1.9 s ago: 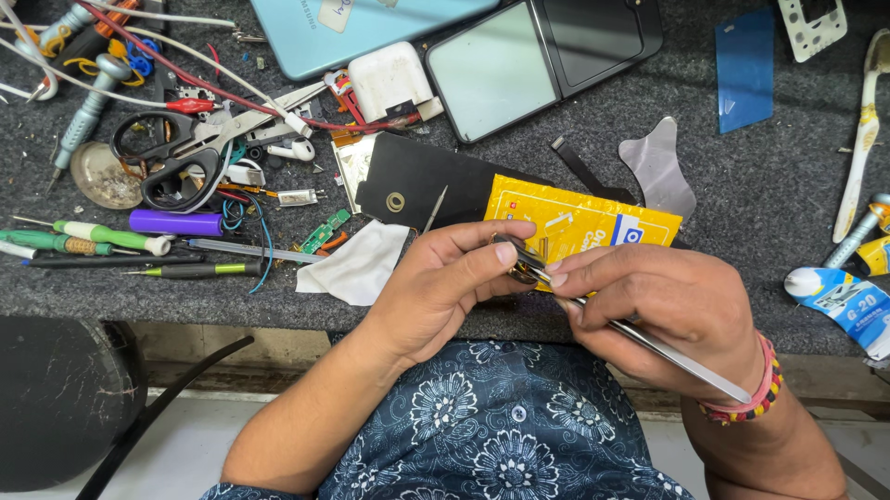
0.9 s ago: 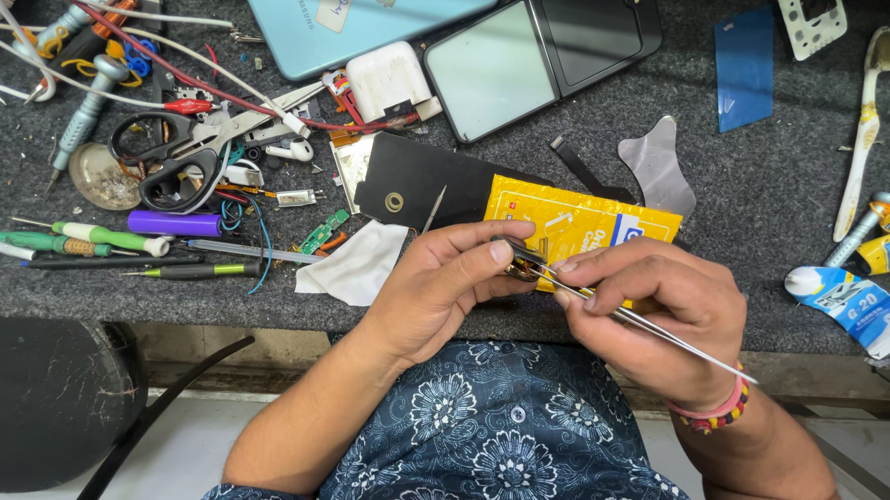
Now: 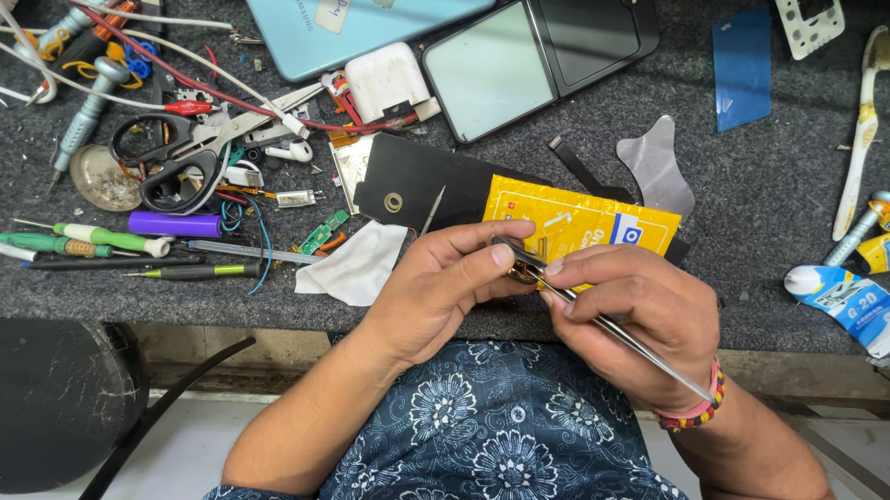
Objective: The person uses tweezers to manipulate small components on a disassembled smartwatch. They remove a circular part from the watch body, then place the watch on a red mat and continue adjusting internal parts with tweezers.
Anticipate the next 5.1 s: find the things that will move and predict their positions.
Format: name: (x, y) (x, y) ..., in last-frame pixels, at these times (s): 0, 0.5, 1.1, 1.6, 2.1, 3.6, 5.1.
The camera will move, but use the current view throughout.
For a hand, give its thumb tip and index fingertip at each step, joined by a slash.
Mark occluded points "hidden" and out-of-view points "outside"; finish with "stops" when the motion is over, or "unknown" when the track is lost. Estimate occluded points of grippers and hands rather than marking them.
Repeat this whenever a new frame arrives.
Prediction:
long steel tweezers: (622, 335) (628, 324) (634, 335) (639, 346) (638, 355) (648, 364) (664, 329)
left hand: (499, 253)/(532, 234) (497, 252)/(532, 237) (488, 243)/(523, 228) (489, 247)/(523, 230) (489, 250)/(527, 236) (497, 259)/(515, 224) (492, 248)/(523, 228)
right hand: (549, 306)/(578, 309) (559, 307)/(593, 312) (568, 308)/(603, 318) (571, 319)/(604, 325) (572, 327)/(600, 335) (585, 338)/(609, 347) (596, 308)/(631, 325)

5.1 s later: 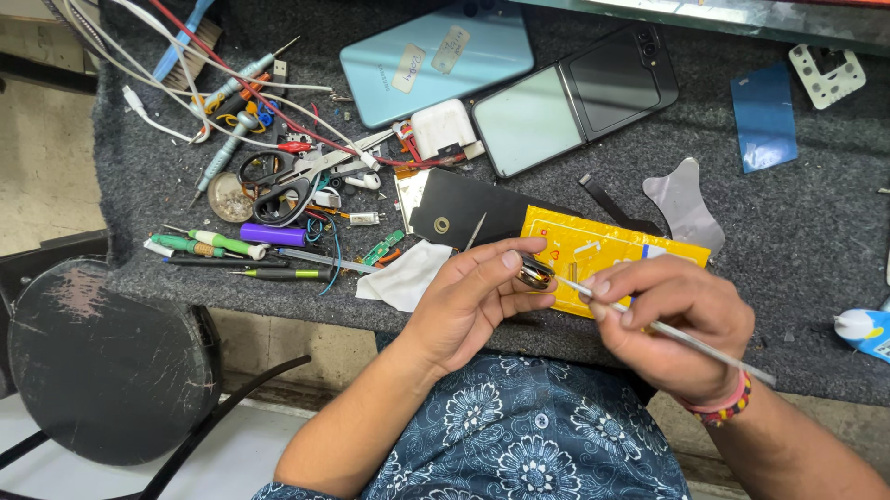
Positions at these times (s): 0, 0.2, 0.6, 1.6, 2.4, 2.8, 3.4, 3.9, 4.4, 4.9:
round black smartwatch body: (534, 272) (527, 268) (526, 267) (523, 270) (519, 273) (512, 264) (496, 257) (505, 297) (466, 259) (467, 262)
long steel tweezers: (662, 329) (627, 348) (632, 348) (632, 345) (596, 323) (603, 322) (599, 348) (643, 323) (620, 352) (592, 346)
left hand: (510, 257)/(543, 246) (515, 265)/(534, 241) (525, 274)/(530, 236) (505, 265)/(534, 241) (506, 268)/(531, 232) (493, 259)/(520, 231) (504, 271)/(501, 224) (522, 320)/(511, 288) (446, 268)/(469, 217) (441, 261)/(471, 222)
right hand: (600, 310)/(629, 323) (574, 326)/(600, 332) (574, 322)/(596, 326) (582, 320)/(613, 333) (545, 286)/(542, 263) (550, 278)/(549, 262) (549, 320)/(565, 320) (580, 282)/(556, 263) (566, 334)/(574, 330) (530, 322)/(571, 322)

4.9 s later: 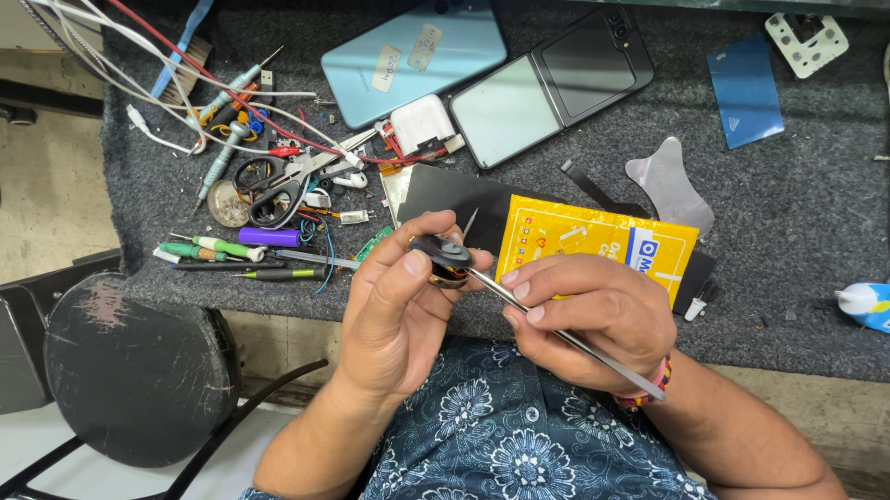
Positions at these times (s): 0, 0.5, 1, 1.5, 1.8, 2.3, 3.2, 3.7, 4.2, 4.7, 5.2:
round black smartwatch body: (442, 258) (439, 253) (441, 252) (439, 252) (440, 252) (448, 254) (463, 261) (476, 270) (485, 278) (493, 283) (491, 283)
long steel tweezers: (565, 333) (564, 337) (549, 334) (548, 336) (553, 341) (553, 339) (574, 331) (583, 326) (584, 334) (600, 326) (599, 335)
left hand: (415, 259)/(447, 220) (418, 255)/(440, 217) (426, 257)/(443, 218) (429, 257)/(440, 217) (433, 254)/(441, 216) (441, 261)/(448, 222) (461, 270)/(467, 227) (453, 264)/(486, 233) (447, 265)/(500, 242) (451, 276)/(506, 244) (467, 287)/(501, 254)
right hand: (507, 313)/(540, 310) (508, 318)/(535, 317) (497, 314)/(518, 314) (497, 314)/(512, 315) (503, 318)/(520, 320) (505, 313)/(517, 313) (510, 311)/(531, 302) (525, 314)/(560, 307) (527, 318)/(561, 319) (544, 324)/(579, 318) (539, 328)/(571, 325)

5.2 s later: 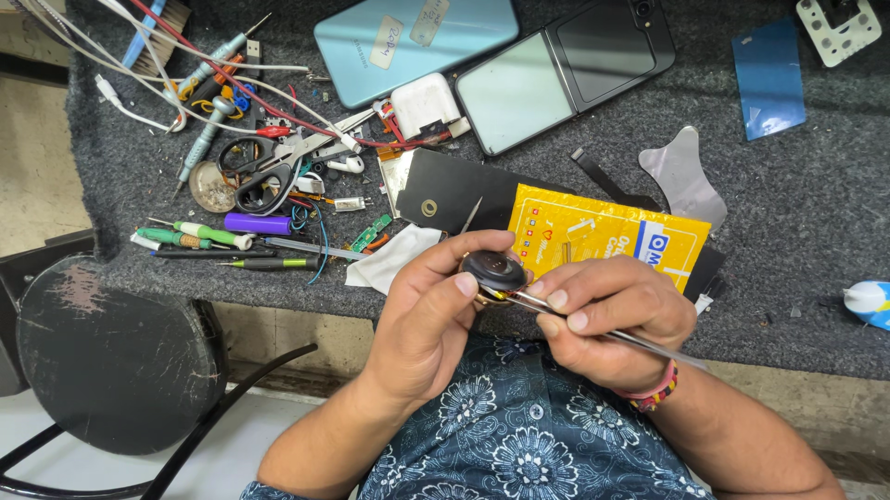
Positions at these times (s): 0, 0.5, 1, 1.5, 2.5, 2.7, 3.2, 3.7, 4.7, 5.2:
round black smartwatch body: (492, 274) (491, 275) (495, 283) (494, 282) (481, 274) (479, 272) (472, 269) (485, 286) (509, 255) outside
long steel tweezers: (606, 331) (605, 336) (609, 315) (603, 296) (584, 289) (584, 284) (611, 261) (601, 281) (654, 248) (791, 182)
small silver battery with yellow tape: (495, 293) (496, 293) (497, 296) (497, 293) (492, 290) (499, 294) (505, 277) (526, 285) (562, 255) (697, 40)
left hand: (468, 278)/(503, 241) (474, 282)/(499, 239) (457, 275)/(513, 251) (460, 277)/(514, 255) (460, 273)/(502, 246) (455, 273)/(498, 246) (484, 300)/(476, 240) (487, 326)/(490, 254) (540, 282)/(550, 218) (661, 65)/outside
right hand: (542, 321)/(577, 319) (536, 320)/(573, 322) (556, 318)/(590, 317) (557, 306)/(592, 298) (556, 301)/(586, 292) (568, 296)/(591, 280) (558, 274)/(537, 247) (528, 310)/(511, 257) (581, 266)/(573, 237) (772, 165)/(693, 172)

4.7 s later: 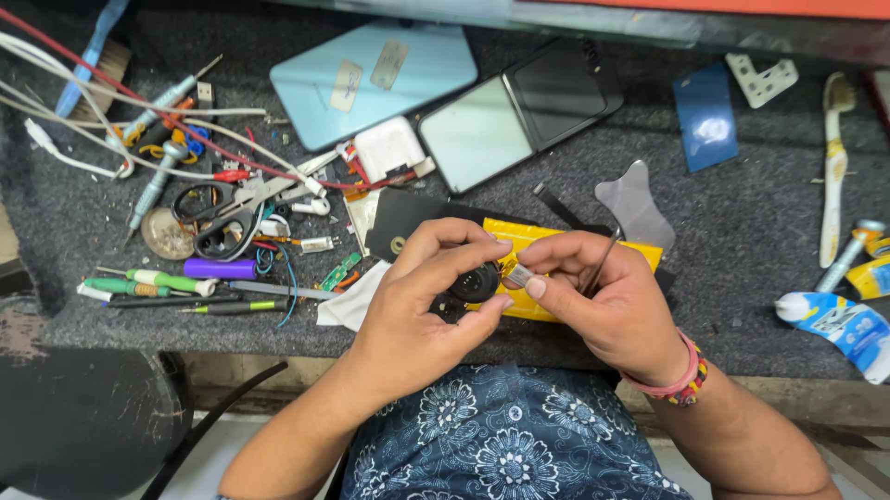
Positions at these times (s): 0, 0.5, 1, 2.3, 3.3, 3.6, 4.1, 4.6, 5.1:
round black smartwatch body: (470, 283) (624, 52) outside outside stops
long steel tweezers: (602, 265) (713, 203) (888, 177) outside outside outside outside outside outside
small silver battery with yellow tape: (520, 275) (625, 92) outside outside outside outside outside outside outside
left hand: (500, 306)/(506, 244) (597, 111)/outside outside (709, 35)/outside (737, 17)/outside (729, 19)/outside (724, 21)/outside (720, 20)/outside (720, 29)/outside
right hand: (538, 285)/(529, 258) (697, 188)/(631, 195) (805, 186)/(838, 173) (865, 27)/outside outside outside outside outside outside

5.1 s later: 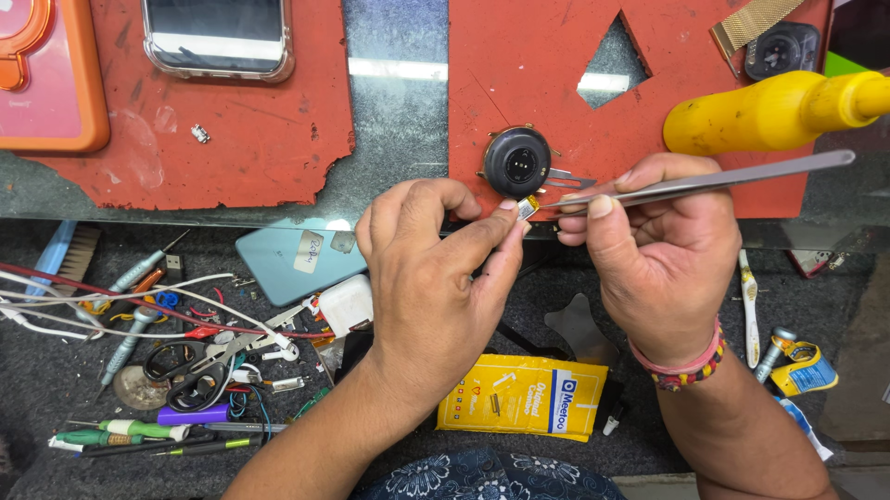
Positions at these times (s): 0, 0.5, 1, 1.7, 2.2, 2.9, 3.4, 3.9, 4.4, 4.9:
long steel tweezers: (691, 183) (680, 175) (689, 190) (682, 185) (685, 208) (670, 256) (664, 266) (668, 256) (629, 297) (601, 307)
right hand: (599, 200)/(630, 188) (595, 197)/(620, 184) (596, 201)/(630, 191) (596, 200)/(629, 190) (590, 209)/(632, 199) (573, 235)/(608, 221) (570, 235)/(605, 231) (567, 234)/(603, 223) (551, 248)/(588, 252) (540, 248)/(564, 255)

